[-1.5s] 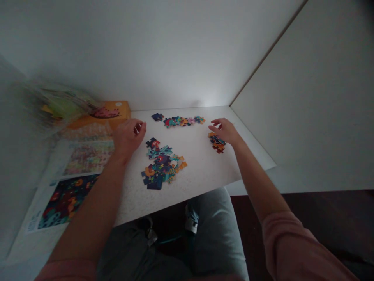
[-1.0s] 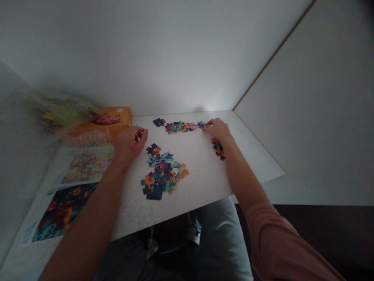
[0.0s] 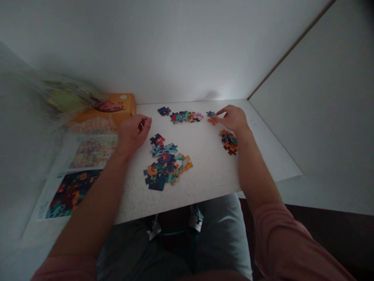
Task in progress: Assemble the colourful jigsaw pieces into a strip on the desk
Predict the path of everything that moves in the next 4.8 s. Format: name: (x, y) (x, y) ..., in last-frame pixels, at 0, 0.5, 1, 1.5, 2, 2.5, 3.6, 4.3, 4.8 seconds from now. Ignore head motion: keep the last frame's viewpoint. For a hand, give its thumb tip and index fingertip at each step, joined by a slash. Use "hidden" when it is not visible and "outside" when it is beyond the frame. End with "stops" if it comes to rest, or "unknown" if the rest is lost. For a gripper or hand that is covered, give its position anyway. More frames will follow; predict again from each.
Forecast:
blue jigsaw piece: (211, 114) (210, 118) (219, 136) (219, 136) (219, 136) (219, 136) hidden hidden hidden
yellow and teal jigsaw piece: (213, 121) (213, 121) (213, 121) (215, 120) (219, 116) (223, 128) hidden hidden hidden
pink jigsaw piece: (199, 116) (199, 116) (199, 116) (199, 116) (199, 116) (199, 116) (196, 120) (216, 137) (216, 137)
orange and turquoise jigsaw piece: hidden hidden hidden hidden hidden hidden hidden (191, 117) (198, 115)
right hand: (213, 117)/(218, 116) (215, 122)/(214, 116) (220, 122)/(222, 115) (215, 123)/(216, 115) (224, 113)/(224, 114) (224, 113)/(221, 116) (196, 125)/(197, 119) (200, 119)/(202, 117) (202, 111)/(204, 113)

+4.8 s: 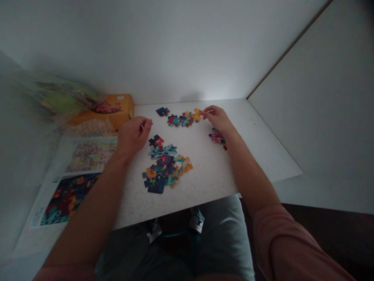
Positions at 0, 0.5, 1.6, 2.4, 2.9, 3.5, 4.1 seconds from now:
orange and turquoise jigsaw piece: (197, 115) (195, 109) (229, 136) hidden hidden hidden hidden
purple and green jigsaw piece: (183, 121) (183, 121) (191, 121) (187, 115) (225, 138) hidden hidden
red and teal jigsaw piece: (173, 120) (173, 120) (173, 120) (173, 120) (173, 120) (172, 123) (222, 132)
right hand: (201, 112)/(204, 113) (201, 113)/(203, 109) (188, 126)/(191, 117) (189, 122)/(192, 110) (177, 129)/(177, 116) (175, 130)/(174, 120) (226, 134)/(229, 119)

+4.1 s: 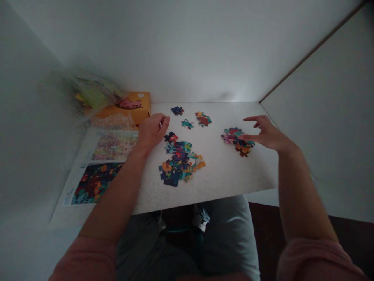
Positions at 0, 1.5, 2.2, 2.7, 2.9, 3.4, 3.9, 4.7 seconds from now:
rust brown jigsaw piece: (204, 121) (204, 121) (206, 122) (229, 126) (237, 127) stops
orange and blue jigsaw piece: (199, 115) (199, 115) (199, 115) (199, 115) (199, 116) (203, 115) (200, 117) (232, 136)
right hand: (239, 134)/(243, 120) (249, 131)/(250, 130) (208, 129)/(210, 121) (205, 119)/(212, 115) (196, 118)/(203, 116) (200, 121)/(205, 113) (199, 120)/(202, 116) (243, 127)/(244, 118)

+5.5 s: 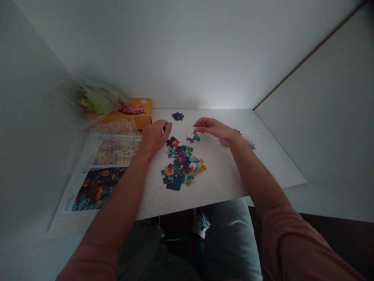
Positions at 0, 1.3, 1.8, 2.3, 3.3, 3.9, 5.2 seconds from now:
teal and lilac jigsaw piece: (193, 137) (187, 150) hidden hidden hidden hidden hidden
pile of colourful jigsaw pieces: (245, 142) (245, 142) (245, 142) (249, 142) (270, 145) stops
left hand: (172, 125)/(173, 128) (164, 121)/(169, 124) (171, 126)/(174, 127) unknown
right hand: (198, 128)/(196, 127) (178, 122)/(181, 118) (243, 142)/(247, 133) (232, 140)/(235, 132) (238, 174)/(231, 162) (217, 184)/(214, 165) (228, 175)/(221, 162)

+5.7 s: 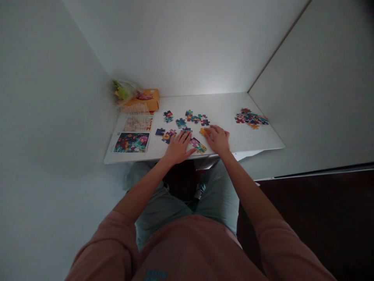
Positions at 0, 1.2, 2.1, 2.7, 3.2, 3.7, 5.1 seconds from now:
navy corner jigsaw piece: (160, 132) (160, 132) (160, 132) (160, 127) (160, 125) (159, 124) (157, 120)
left hand: (197, 148)/(195, 134) (198, 147)/(201, 137) (194, 137)/(188, 125) (182, 130)/(176, 121) (167, 133)/(166, 125) (171, 133)/(164, 123) (184, 125)/(173, 111)
right hand: (209, 134)/(207, 129) (205, 139)/(202, 135) (205, 134)/(204, 127) (198, 133)/(196, 125) (199, 128)/(199, 120) (189, 118)/(192, 112) (196, 136)/(197, 122)

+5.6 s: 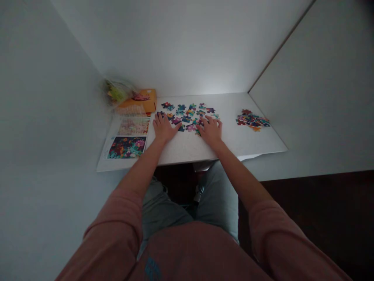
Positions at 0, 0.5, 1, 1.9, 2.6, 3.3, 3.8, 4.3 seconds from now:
green and yellow corner jigsaw piece: (201, 144) (202, 134) (197, 141) (189, 148) (200, 147) (208, 143) stops
left hand: (180, 124)/(167, 114) (175, 148)/(172, 135) (174, 149)/(169, 138) (171, 146)/(169, 138) (174, 148)/(169, 138) (176, 148)/(171, 137) stops
right hand: (199, 126)/(200, 118) (204, 140)/(203, 131) (198, 146)/(202, 140) (194, 155)/(195, 143) (202, 152)/(203, 144) (216, 141)/(214, 135) (221, 134)/(220, 133) (221, 134)/(220, 134)

